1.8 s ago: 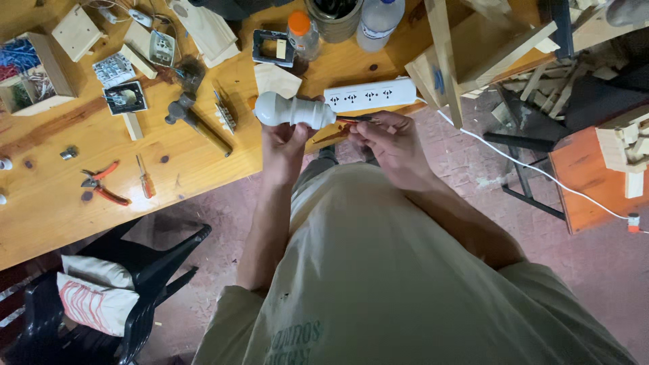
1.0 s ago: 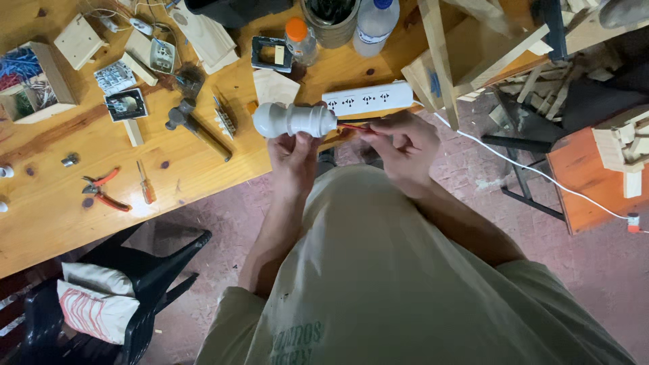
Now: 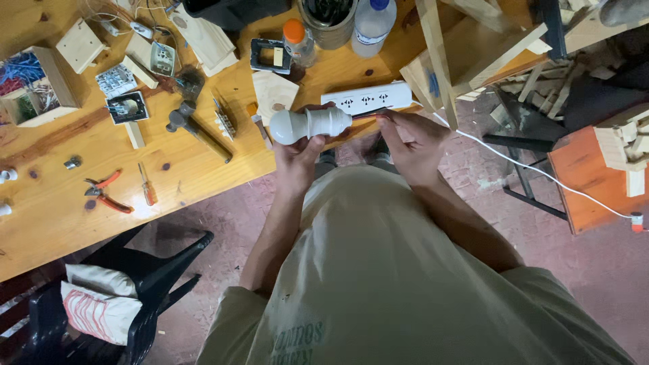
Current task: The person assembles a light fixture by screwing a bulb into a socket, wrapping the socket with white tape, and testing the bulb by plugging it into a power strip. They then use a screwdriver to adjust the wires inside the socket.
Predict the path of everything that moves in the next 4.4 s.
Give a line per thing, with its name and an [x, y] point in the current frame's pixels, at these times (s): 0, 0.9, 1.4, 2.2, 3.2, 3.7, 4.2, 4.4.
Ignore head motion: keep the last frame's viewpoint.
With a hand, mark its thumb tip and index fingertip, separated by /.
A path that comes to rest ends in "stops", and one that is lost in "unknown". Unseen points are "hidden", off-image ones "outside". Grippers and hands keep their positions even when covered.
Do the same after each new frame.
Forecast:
white light bulb in wired socket: [310, 124] [356, 75] [339, 65] [331, 72] [360, 79] [362, 85] stops
left hand: [330, 131]/[308, 100] [355, 88]/[355, 73] [345, 81]/[343, 76] [334, 86]/[331, 82] [354, 91]/[357, 74] [357, 92]/[364, 75] stops
right hand: [378, 114]/[377, 117] [351, 96]/[354, 93] [347, 110]/[352, 113] [349, 119]/[350, 115] [356, 101]/[360, 98] [357, 101]/[367, 104] [357, 102]/[362, 102] [357, 104]/[362, 101]

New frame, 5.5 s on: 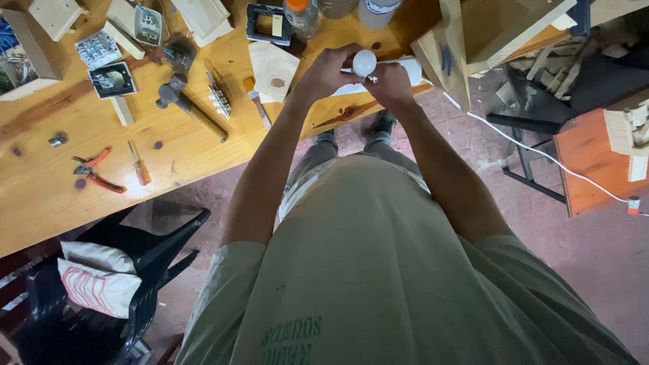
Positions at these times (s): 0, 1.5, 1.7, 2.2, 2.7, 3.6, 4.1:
white light bulb in wired socket: [364, 64] [269, 99] [258, 124] [250, 145] [259, 150] [209, 138] [196, 211]
left hand: [364, 81]/[366, 58] [286, 96]/[288, 81] [261, 118]/[266, 114] [246, 143]/[255, 134] [266, 160]/[270, 124] [218, 140]/[213, 122] [198, 213]/[204, 211]
right hand: [363, 78]/[369, 78] [355, 107]/[350, 100] [352, 121]/[353, 111] [347, 143]/[353, 131] [349, 148]/[353, 129] [367, 117]/[375, 112] [272, 169]/[261, 147]

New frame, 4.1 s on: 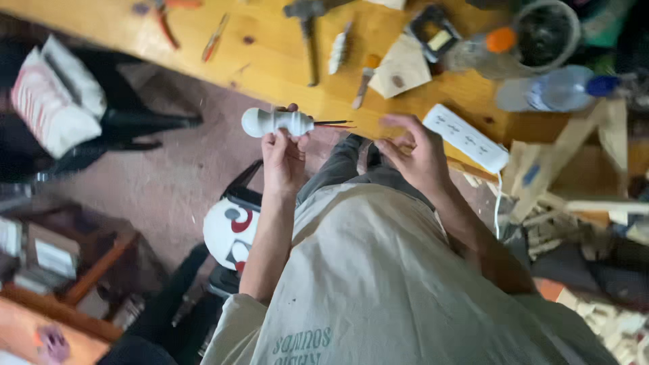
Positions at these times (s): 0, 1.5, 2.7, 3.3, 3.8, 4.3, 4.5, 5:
white light bulb in wired socket: [277, 123] outside outside outside outside outside outside outside
orange-handled cutting pliers: [164, 12] [173, 13] outside outside outside outside outside outside
left hand: [278, 126]/[282, 128] outside outside outside outside outside outside outside
right hand: [374, 144]/[379, 120] [175, 53]/[192, 3] outside outside outside outside outside outside

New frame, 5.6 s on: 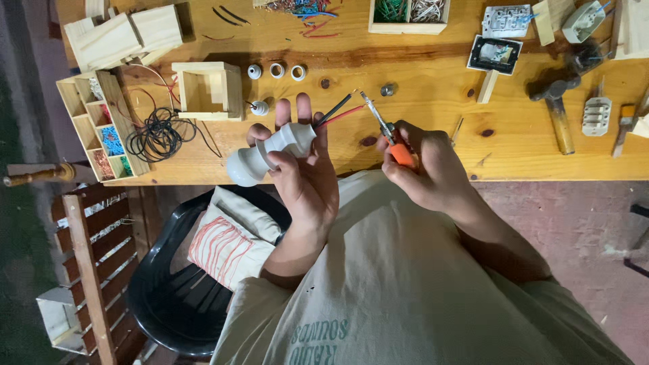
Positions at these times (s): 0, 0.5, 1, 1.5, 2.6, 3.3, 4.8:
white light bulb in wired socket: [270, 152] [269, 147] [269, 147] [273, 143] [275, 139] [276, 142] [317, 124]
orange-handled cutting pliers: [391, 137] [389, 136] [391, 135] [389, 136] [389, 142] [389, 142] [407, 121]
left hand: [269, 154]/[266, 133] [268, 148]/[265, 129] [267, 146]/[262, 127] [271, 142]/[271, 125] [272, 140]/[275, 121] [272, 139]/[270, 115] [321, 117]/[324, 120]
right hand: [385, 159]/[386, 160] [380, 161]/[384, 161] [386, 163]/[388, 162] [384, 160]/[386, 167] [380, 167]/[378, 166] [377, 162]/[380, 160] [353, 125]/[365, 131]

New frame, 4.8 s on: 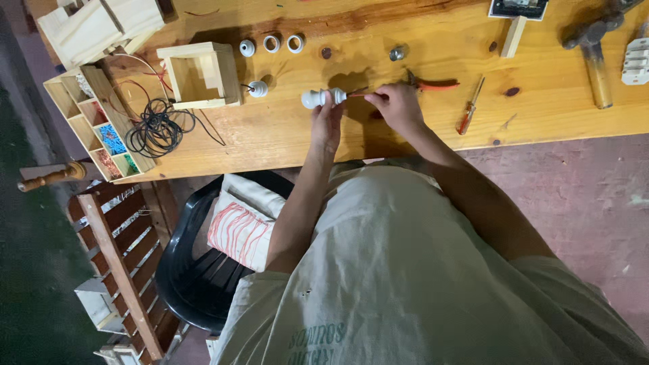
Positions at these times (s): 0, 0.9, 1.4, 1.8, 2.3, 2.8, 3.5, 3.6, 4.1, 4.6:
orange-handled cutting pliers: [424, 84] [424, 84] [424, 84] [424, 84] [417, 95] [387, 108] [379, 100] stops
left hand: [327, 91]/[330, 92] [323, 92]/[327, 94] [344, 114]/[342, 118] [366, 100]/[365, 92] [358, 90]/[358, 87] [368, 84]/[364, 85] [368, 88]/[367, 87] stops
right hand: [363, 97]/[376, 102] [367, 94]/[370, 101] [370, 97]/[376, 103] [374, 94]/[378, 96] [402, 129]/[434, 76] [385, 128]/[390, 115] [376, 120]/[383, 113] [375, 118]/[385, 112] [377, 116]/[387, 111] [381, 117]/[386, 111]

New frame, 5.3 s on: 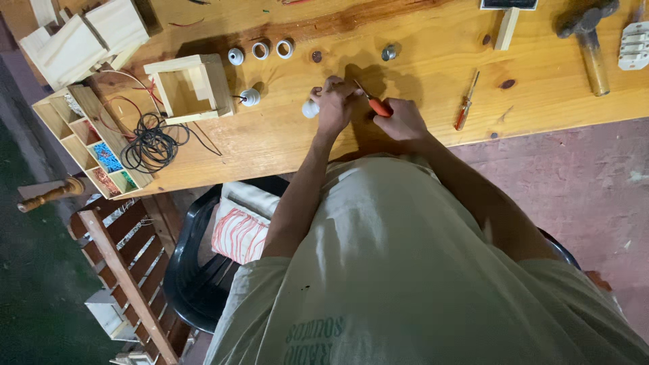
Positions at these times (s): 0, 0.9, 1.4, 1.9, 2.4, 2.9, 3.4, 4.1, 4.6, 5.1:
right hand: [377, 119]/[385, 116] [375, 127]/[378, 115] [380, 124]/[391, 124] [377, 122]/[380, 120] [378, 124]/[381, 117] [376, 128]/[375, 115] [374, 122]/[385, 112] [373, 124]/[385, 102] [373, 123]/[384, 116] [375, 120]/[374, 112]

